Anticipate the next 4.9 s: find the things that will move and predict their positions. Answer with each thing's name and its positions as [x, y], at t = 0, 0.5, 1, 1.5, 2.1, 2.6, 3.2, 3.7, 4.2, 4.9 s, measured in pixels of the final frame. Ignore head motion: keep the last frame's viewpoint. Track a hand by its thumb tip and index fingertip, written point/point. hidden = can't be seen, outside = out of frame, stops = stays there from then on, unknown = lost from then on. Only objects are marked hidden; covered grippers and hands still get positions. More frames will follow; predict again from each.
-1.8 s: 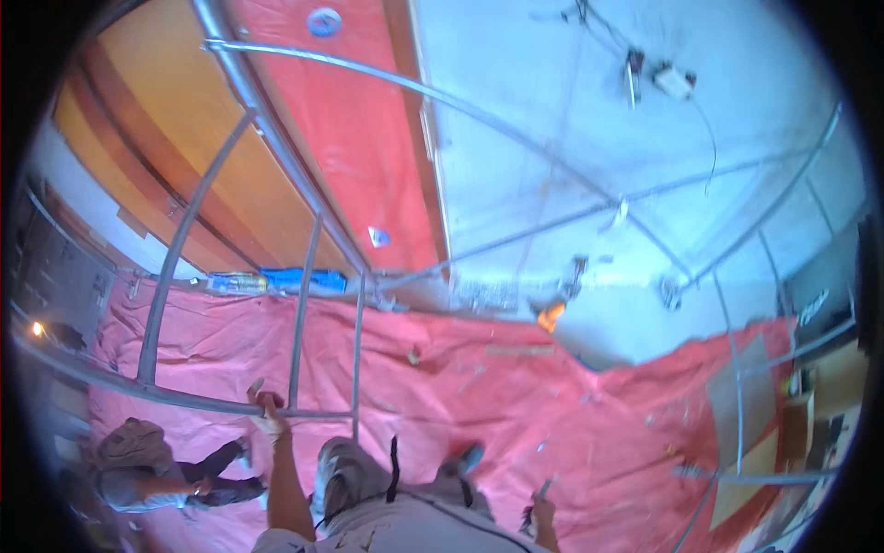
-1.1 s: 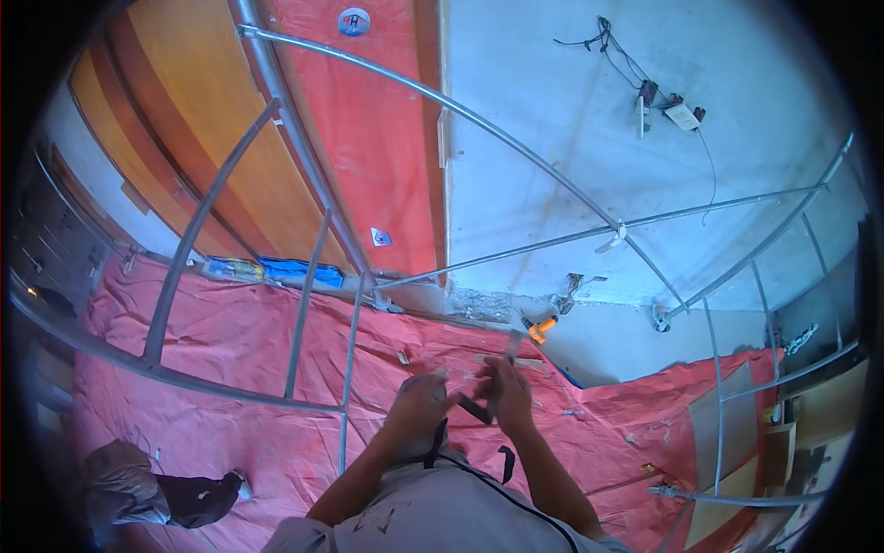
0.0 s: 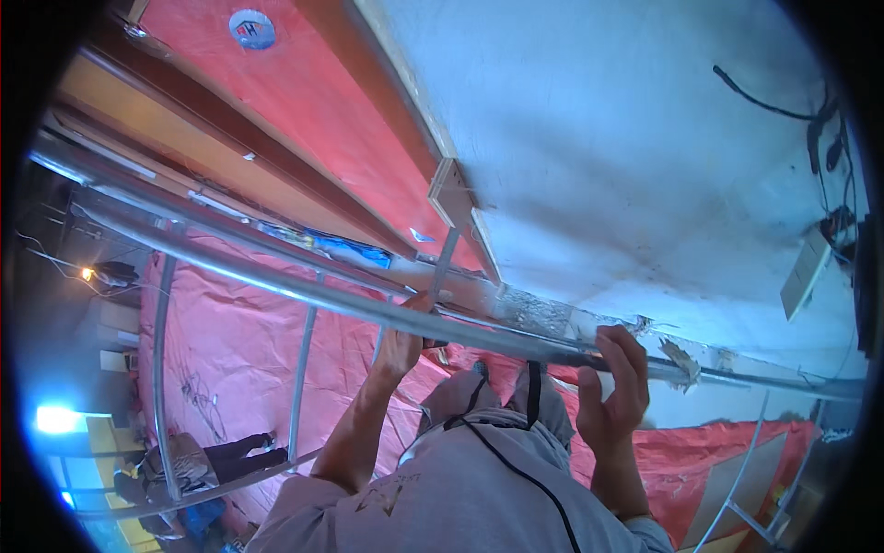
metal try square with dark handle: [439, 276] [436, 221] [440, 218] [438, 216] stops
left hand: [426, 304]/[434, 317] [428, 229]/[432, 268] [431, 213]/[430, 259] [430, 205]/[432, 250] [431, 199]/[435, 241] [427, 199]/[432, 233] stops
right hand: [581, 368]/[595, 346] [569, 373]/[578, 347] [571, 374]/[579, 351] [567, 377]/[579, 350] [560, 378]/[577, 352] stops

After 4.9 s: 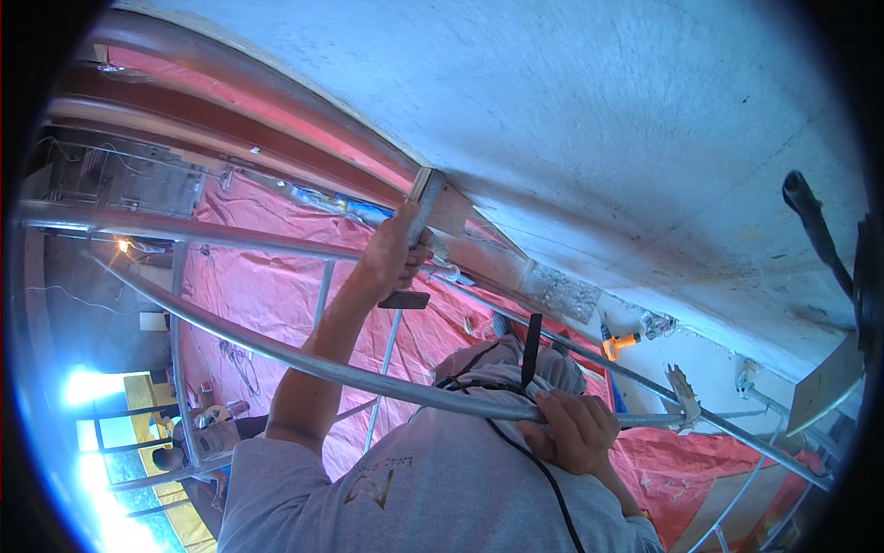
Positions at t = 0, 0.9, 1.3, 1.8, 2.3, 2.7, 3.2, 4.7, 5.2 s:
metal try square with dark handle: [420, 221] [440, 353] [445, 382] [454, 396] [493, 348] [513, 321] [524, 281] [517, 273] [519, 271]
left hand: [413, 203]/[423, 240] [422, 383]/[422, 371] [442, 396]/[443, 384] [452, 400]/[456, 399] [503, 362]/[502, 359] [511, 329]/[512, 325] [527, 280]/[530, 281] [515, 266]/[514, 277] [517, 268]/[515, 279]
right hand: [517, 420]/[542, 396] [541, 403]/[556, 385] [541, 450]/[554, 436] [524, 412]/[528, 403] [533, 349]/[536, 346] [537, 328]/[540, 328] [542, 305]/[543, 303] [611, 347]/[618, 333] [623, 353]/[618, 336]

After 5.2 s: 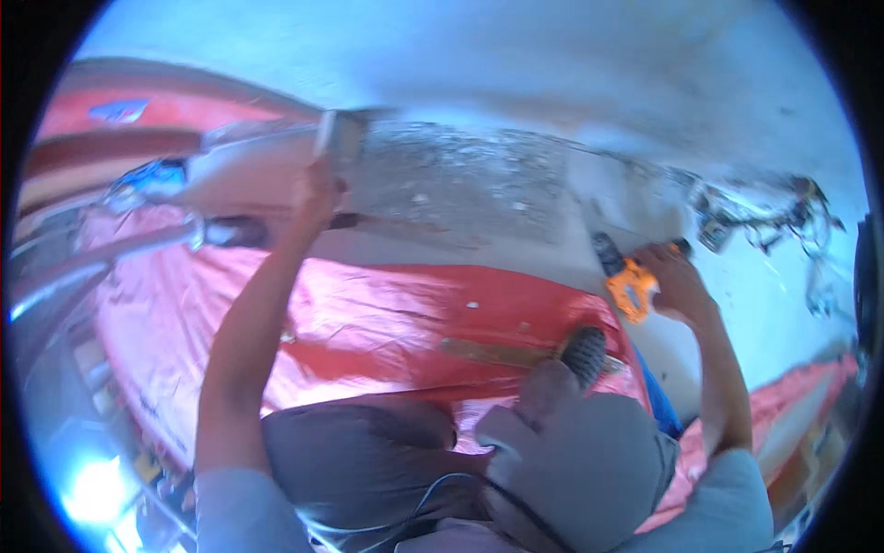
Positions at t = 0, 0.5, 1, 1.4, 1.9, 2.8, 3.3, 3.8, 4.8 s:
orange cordless drill: [637, 282] [633, 280] [632, 280] [628, 276] [537, 270] [484, 184] [465, 162] [461, 165] [466, 169]
right hand: [659, 295]/[638, 256] [660, 275]/[640, 241] [638, 281]/[632, 250] [635, 275]/[631, 250] [548, 268]/[524, 230] [448, 207]/[449, 197] [434, 186]/[429, 180] stops

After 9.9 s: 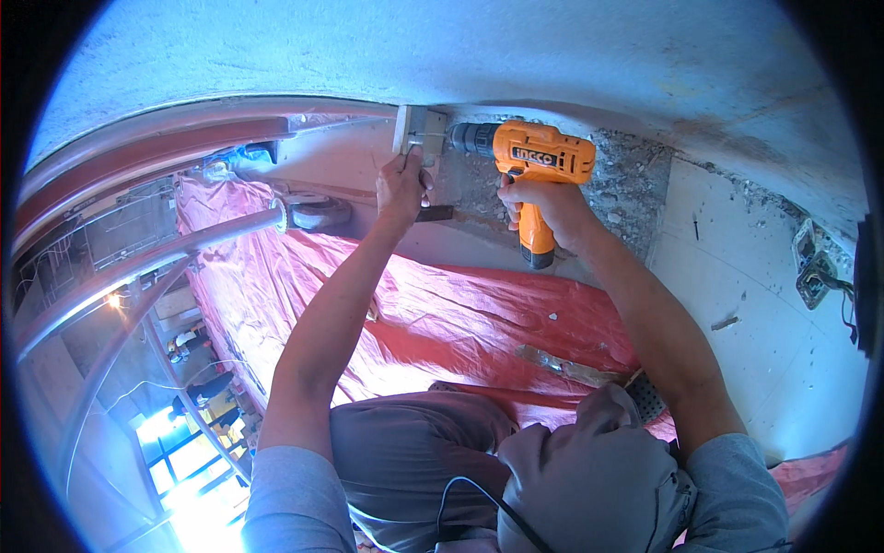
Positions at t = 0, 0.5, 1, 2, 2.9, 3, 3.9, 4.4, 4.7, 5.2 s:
metal try square with dark handle: [414, 151] [414, 151] [412, 151] [436, 185] [421, 342] [404, 337] stops
orange cordless drill: [537, 166] [537, 162] [532, 157] [566, 185] [684, 281] [683, 311] stops
thin pale string: hidden hidden hidden hidden hidden hidden [387, 300] [383, 263] [425, 246] [350, 215]
left hand: [418, 148]/[426, 178] [420, 147]/[430, 171] [420, 146]/[428, 170] [445, 170]/[446, 178] [498, 369]/[508, 359] [463, 365]/[464, 348] [393, 296]/[395, 260] [388, 256]/[401, 236] [444, 236]/[448, 224] [403, 250]/[422, 253]
right hand: [504, 195]/[505, 188] [502, 191]/[502, 184] [499, 187]/[501, 182] [529, 217]/[536, 209] [691, 293]/[696, 267] [627, 266]/[632, 245] [427, 310]/[401, 288] [569, 283]/[565, 257] [436, 290]/[427, 237] [519, 261]/[511, 218]

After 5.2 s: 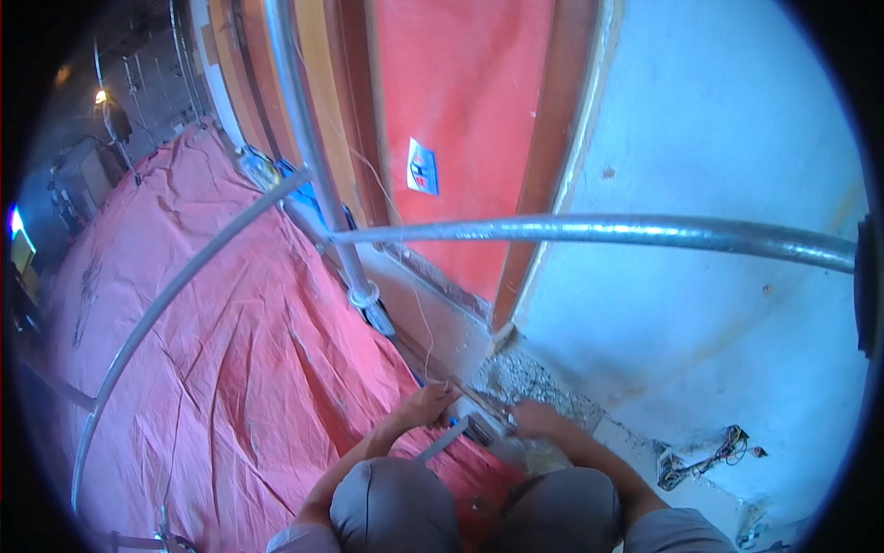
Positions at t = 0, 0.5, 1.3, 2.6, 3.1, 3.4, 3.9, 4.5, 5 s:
thin pale string: [428, 346] hidden hidden outside outside outside [578, 134] [543, 286] [522, 350]
left hand: [454, 391]/[452, 402] [332, 389]/[336, 392] [382, 309]/[439, 354] [570, 138]/[553, 113] outside outside [573, 106]/[578, 159] [473, 149]/[454, 139] [526, 365]/[520, 354]
right hand: [502, 437]/[503, 413] [638, 254]/[632, 246] unknown

